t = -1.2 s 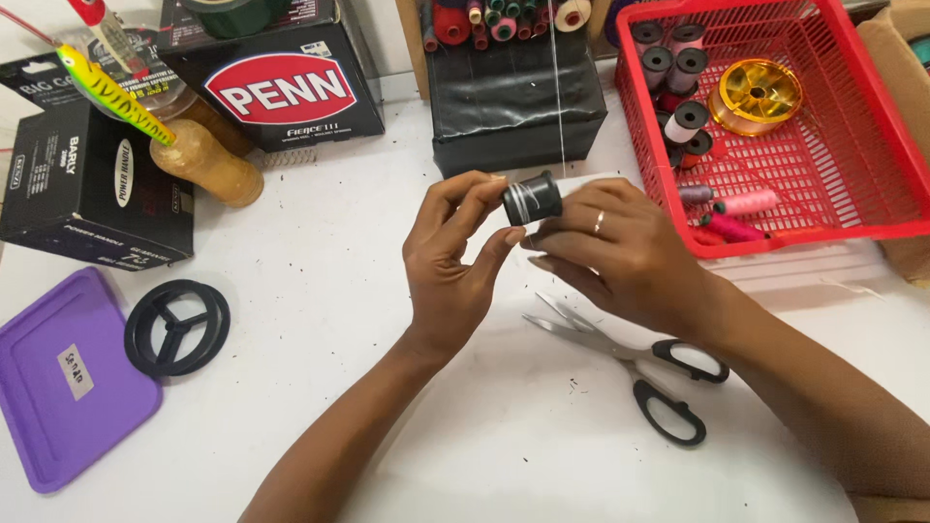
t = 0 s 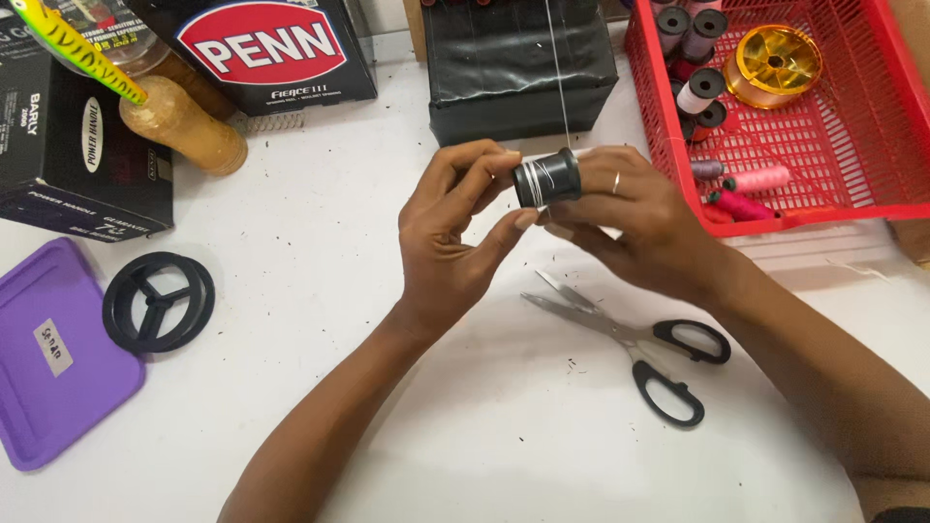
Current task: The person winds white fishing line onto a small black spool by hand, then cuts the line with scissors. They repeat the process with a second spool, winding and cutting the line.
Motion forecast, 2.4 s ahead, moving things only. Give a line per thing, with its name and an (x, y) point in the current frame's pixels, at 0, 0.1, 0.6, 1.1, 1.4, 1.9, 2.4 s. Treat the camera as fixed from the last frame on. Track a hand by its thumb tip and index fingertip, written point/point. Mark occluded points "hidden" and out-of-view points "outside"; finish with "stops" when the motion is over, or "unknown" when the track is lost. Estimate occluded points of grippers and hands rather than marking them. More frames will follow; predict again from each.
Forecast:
small black spool: (548, 179) (549, 181) (539, 181) (568, 215) (561, 198) (544, 187) (552, 200)
white fishing line: (564, 109) (581, 103) (562, 93) (598, 46) (594, 72) (579, 88) (581, 90)
left hand: (528, 209)/(516, 158) (534, 204)/(523, 164) (522, 203)/(508, 158) (549, 233)/(542, 185) (545, 215)/(534, 175) (529, 208)/(514, 164) (537, 222)/(520, 178)
right hand: (551, 225)/(552, 213) (554, 245)/(563, 245) (531, 233)/(527, 213) (565, 169)/(570, 170) (569, 249)/(584, 254) (560, 251)/(560, 251) (551, 227)/(561, 208)

